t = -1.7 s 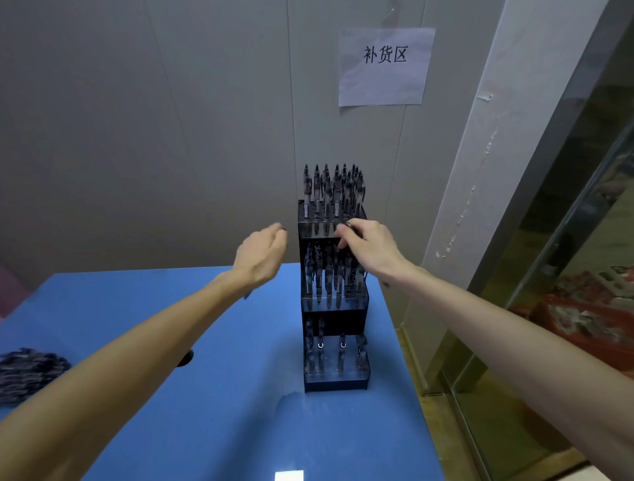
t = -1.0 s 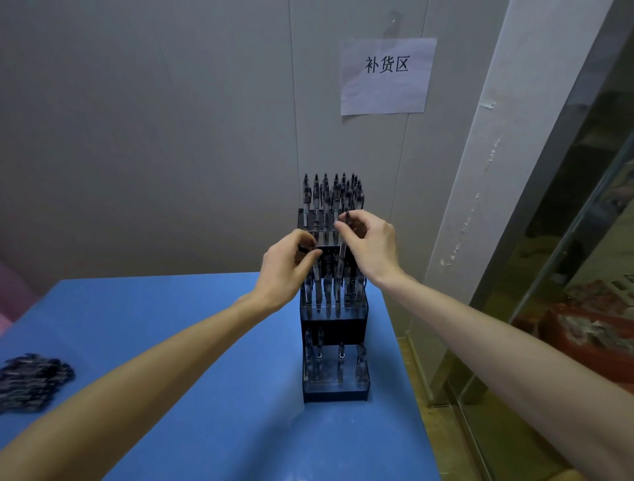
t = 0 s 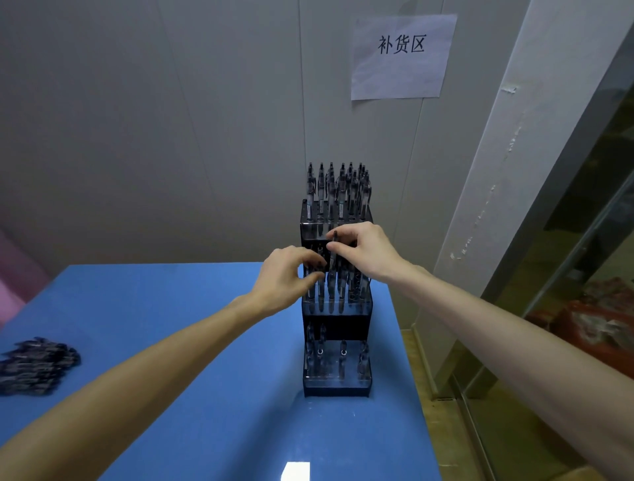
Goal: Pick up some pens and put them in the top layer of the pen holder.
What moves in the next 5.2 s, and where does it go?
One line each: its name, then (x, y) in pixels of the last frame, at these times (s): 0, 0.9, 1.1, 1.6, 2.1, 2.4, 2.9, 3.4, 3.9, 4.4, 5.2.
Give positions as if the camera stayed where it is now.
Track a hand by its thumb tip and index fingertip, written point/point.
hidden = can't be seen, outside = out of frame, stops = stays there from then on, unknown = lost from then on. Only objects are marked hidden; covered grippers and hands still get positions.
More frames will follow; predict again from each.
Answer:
black gel pen: (333, 260) (328, 265) (330, 273) hidden hidden hidden hidden hidden hidden hidden hidden
bunch of black gel pens: hidden hidden hidden hidden hidden hidden hidden hidden hidden (34, 343) (54, 329)
left hand: (322, 271)/(324, 263) (322, 273)/(316, 265) (322, 275)/(315, 268) (322, 262)/(311, 264) (166, 315)/(148, 304) (51, 362)/(24, 350) outside outside outside/(6, 341) (5, 345)/(23, 334) (23, 345)/(33, 335)
right hand: (329, 244)/(327, 240) (327, 254)/(321, 246) (334, 265)/(324, 247) (343, 236)/(334, 228) (230, 267)/(220, 251) (128, 315)/(128, 278) (48, 337)/(63, 298) (35, 340)/(58, 325) (36, 347)/(52, 344) (41, 346)/(58, 344) (71, 329)/(74, 325)

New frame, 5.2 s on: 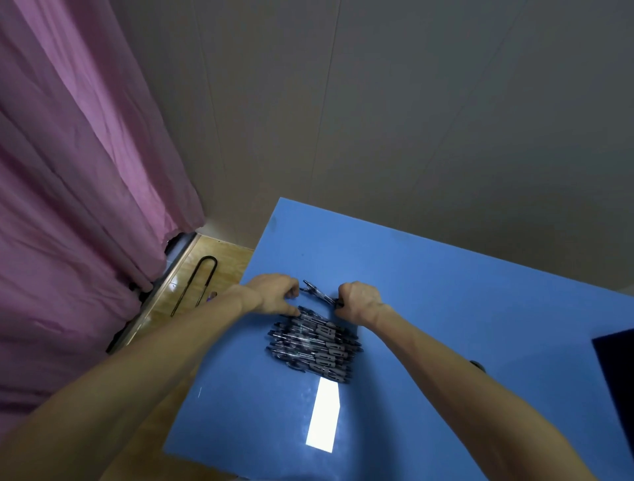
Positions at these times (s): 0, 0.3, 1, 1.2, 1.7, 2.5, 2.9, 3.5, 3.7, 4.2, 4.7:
bunch of black gel pens: (323, 297) (334, 295) (358, 297) (363, 298) (381, 300) (427, 306) (469, 298) outside outside outside outside
bunch of black gel pens: (317, 320) (322, 319) (333, 313) (333, 306) (339, 302) (378, 288) (422, 277) outside outside outside outside
left hand: (300, 310)/(295, 294) (306, 312)/(307, 293) (312, 296)/(326, 284) (312, 291)/(316, 264) (349, 287)/(325, 276) (378, 279)/(371, 277) (424, 268)/(420, 270) outside/(628, 326) outside outside outside
right hand: (344, 303)/(348, 300) (353, 305)/(358, 302) (373, 306)/(380, 304) (368, 307)/(387, 309) (380, 296)/(389, 294) (420, 302)/(429, 315) (460, 285)/(472, 307) outside outside outside outside

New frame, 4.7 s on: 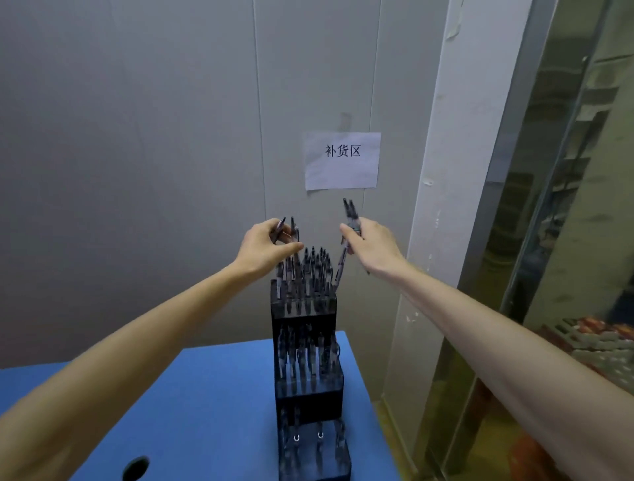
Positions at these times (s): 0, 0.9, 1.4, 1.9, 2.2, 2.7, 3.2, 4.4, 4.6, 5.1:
bunch of black gel pens: (352, 230) (324, 235) (326, 236) (323, 244) (315, 249) (317, 253) (341, 233) (329, 215) (332, 214) (334, 218)
bunch of black gel pens: (286, 239) (291, 244) (282, 252) (281, 255) (279, 259) (281, 265) (249, 270) (268, 250) (272, 254) (273, 251)
left hand: (303, 244)/(290, 238) (308, 251)/(295, 248) (301, 257)/(287, 256) (302, 262)/(286, 259) (297, 266)/(282, 265) (298, 275)/(284, 268) (256, 239)/(262, 242) (265, 221)/(263, 238) (273, 231)/(267, 245) (275, 239)/(270, 244)
right hand: (344, 223)/(352, 243) (314, 246)/(317, 237) (315, 243)/(319, 240) (312, 247)/(322, 251) (307, 256)/(317, 258) (309, 263)/(320, 259) (331, 216)/(327, 239) (319, 201)/(322, 220) (322, 201)/(322, 218) (322, 208)/(323, 223)

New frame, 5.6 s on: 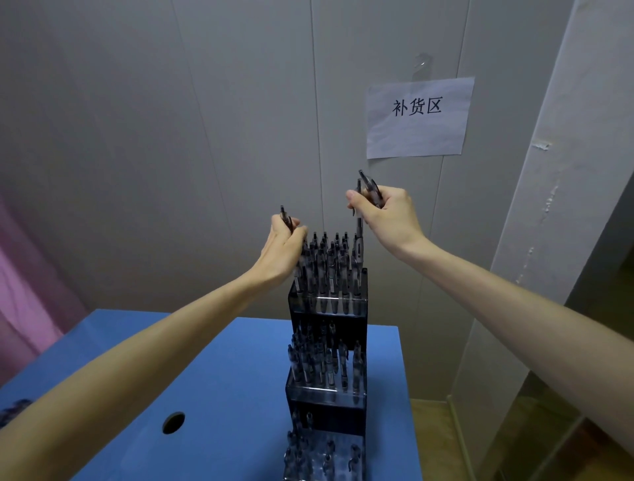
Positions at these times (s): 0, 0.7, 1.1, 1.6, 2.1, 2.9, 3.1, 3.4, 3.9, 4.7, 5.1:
bunch of black gel pens: (367, 201) (361, 215) (369, 221) (370, 268) (371, 303) (371, 308) (372, 308) (369, 308) (375, 309) (363, 315) (367, 323)
bunch of black gel pens: (293, 238) (281, 250) (278, 256) (299, 269) (330, 319) (329, 327) (329, 328) (329, 328) (327, 334) (329, 339) (329, 341)
left hand: (302, 226)/(298, 226) (291, 223)/(285, 230) (295, 235)/(285, 239) (307, 259)/(311, 264) (332, 319)/(330, 310) (334, 326)/(333, 316) (333, 327)/(331, 317) (329, 326)/(328, 317) (330, 333)/(329, 325) (338, 337)/(333, 325) (337, 332)/(332, 326)
right hand: (350, 190)/(352, 210) (344, 206)/(349, 226) (353, 214)/(363, 234) (353, 270)/(363, 276) (357, 305)/(374, 310) (358, 311)/(371, 314) (359, 312)/(373, 316) (357, 312)/(376, 319) (361, 311)/(378, 317) (351, 319)/(370, 327) (353, 323)/(356, 316)

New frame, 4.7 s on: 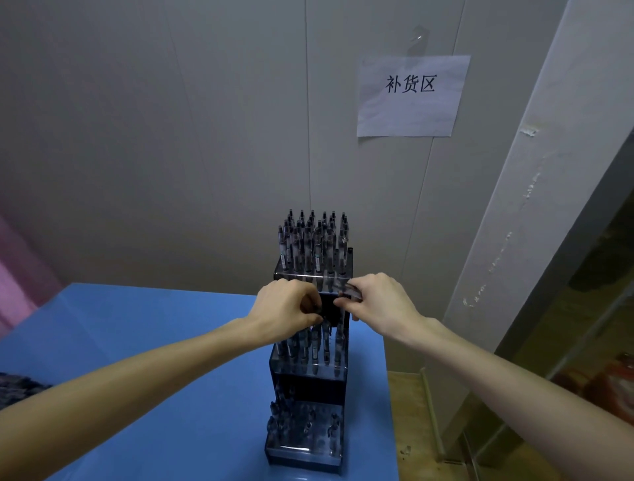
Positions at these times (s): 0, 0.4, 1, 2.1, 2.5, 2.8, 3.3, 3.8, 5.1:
bunch of black gel pens: (348, 294) (351, 302) (352, 283) (331, 324) hidden hidden hidden hidden hidden
left hand: (322, 314)/(318, 303) (321, 310)/(317, 304) (312, 304)/(312, 307) (308, 319)/(314, 317) (303, 321)/(301, 303) (274, 317)/(261, 300) (90, 390)/(65, 361) outside outside
right hand: (336, 297)/(354, 305) (337, 301)/(341, 295) (353, 261)/(355, 284) (319, 321)/(330, 316) (322, 347)/(319, 307) (310, 332)/(304, 307) (140, 394)/(145, 336) (28, 394)/(45, 346) (23, 374)/(38, 373)

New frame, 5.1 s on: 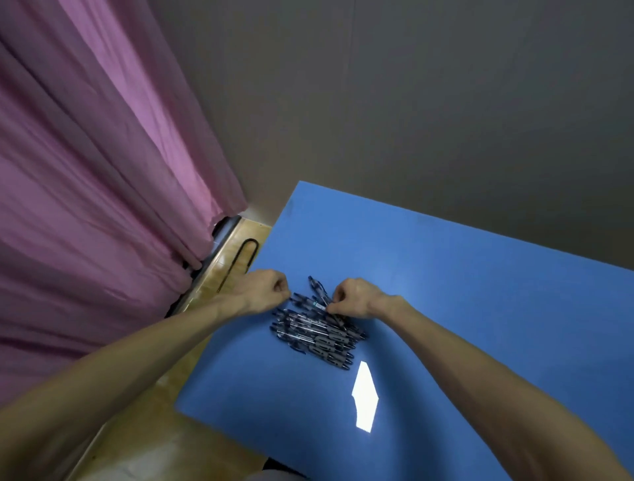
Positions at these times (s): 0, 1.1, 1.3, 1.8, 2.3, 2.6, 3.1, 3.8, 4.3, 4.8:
bunch of black gel pens: (328, 303) (361, 299) (359, 298) (357, 294) (358, 296) (382, 310) (385, 318) (385, 328) (398, 317) (415, 317)
bunch of black gel pens: (315, 311) (344, 301) (343, 305) (337, 308) (341, 309) (353, 298) (356, 301) (359, 311) (360, 311) (384, 296)
left hand: (286, 290)/(282, 295) (330, 286)/(343, 261) (329, 288)/(341, 269) (321, 302)/(331, 275) (323, 297)/(331, 281) (338, 281)/(350, 253) (363, 283)/(359, 256) (365, 296)/(362, 273) (371, 299)/(347, 269) (392, 310)/(379, 269)
right hand: (330, 309)/(344, 312) (359, 299)/(372, 310) (351, 301)/(371, 308) (354, 299)/(368, 302) (354, 300)/(369, 297) (373, 312)/(395, 311) (374, 297)/(403, 291) (377, 333)/(409, 342) (395, 326)/(410, 321) (416, 323)/(427, 322)

